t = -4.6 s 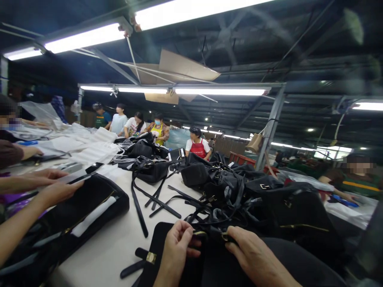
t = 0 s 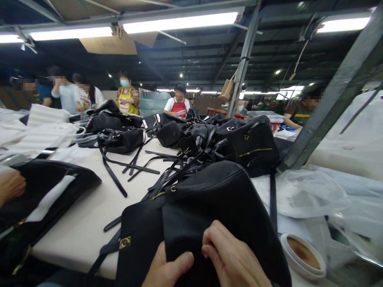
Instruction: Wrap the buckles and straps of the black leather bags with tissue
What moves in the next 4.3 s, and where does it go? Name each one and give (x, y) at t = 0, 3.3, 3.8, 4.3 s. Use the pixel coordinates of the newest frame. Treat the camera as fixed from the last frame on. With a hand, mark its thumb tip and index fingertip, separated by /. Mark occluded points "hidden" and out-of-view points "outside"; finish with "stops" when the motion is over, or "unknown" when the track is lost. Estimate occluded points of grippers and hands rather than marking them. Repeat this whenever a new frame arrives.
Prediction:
black leather backpack with gold buckle: (206, 223) (221, 215) (221, 217) (223, 220)
left hand: (193, 253)/(190, 240) (186, 261)/(176, 245) (181, 256)/(188, 254) (177, 255)/(185, 251)

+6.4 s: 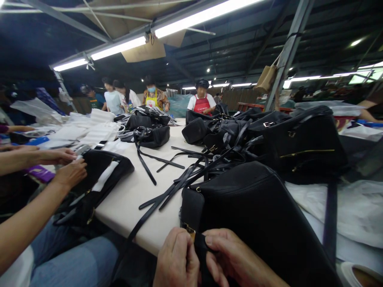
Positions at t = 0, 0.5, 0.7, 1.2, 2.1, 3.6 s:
right hand: (201, 236)/(201, 260) (201, 236)/(197, 257) (199, 236)/(198, 259) (196, 235)/(193, 255) (194, 234)/(191, 250) (197, 234)/(196, 259)

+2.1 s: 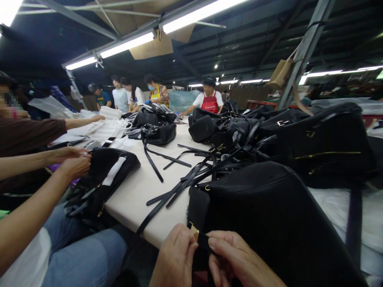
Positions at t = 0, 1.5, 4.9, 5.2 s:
black leather backpack with gold buckle: (263, 223) (262, 222) (236, 208) (234, 210)
left hand: (190, 241)/(196, 252) (194, 244)/(203, 251) (330, 262)/(324, 248) (342, 266)/(343, 262)
right hand: (205, 234)/(201, 250) (208, 234)/(207, 259) (365, 283)/(330, 249) outside/(333, 259)

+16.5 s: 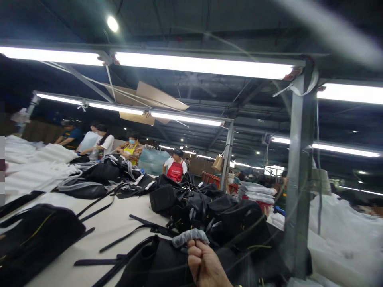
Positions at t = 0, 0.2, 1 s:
black leather backpack with gold buckle: (180, 263) (196, 271) outside
right hand: (189, 232)/(197, 240) (191, 240)/(195, 246) (191, 243)/(194, 245)

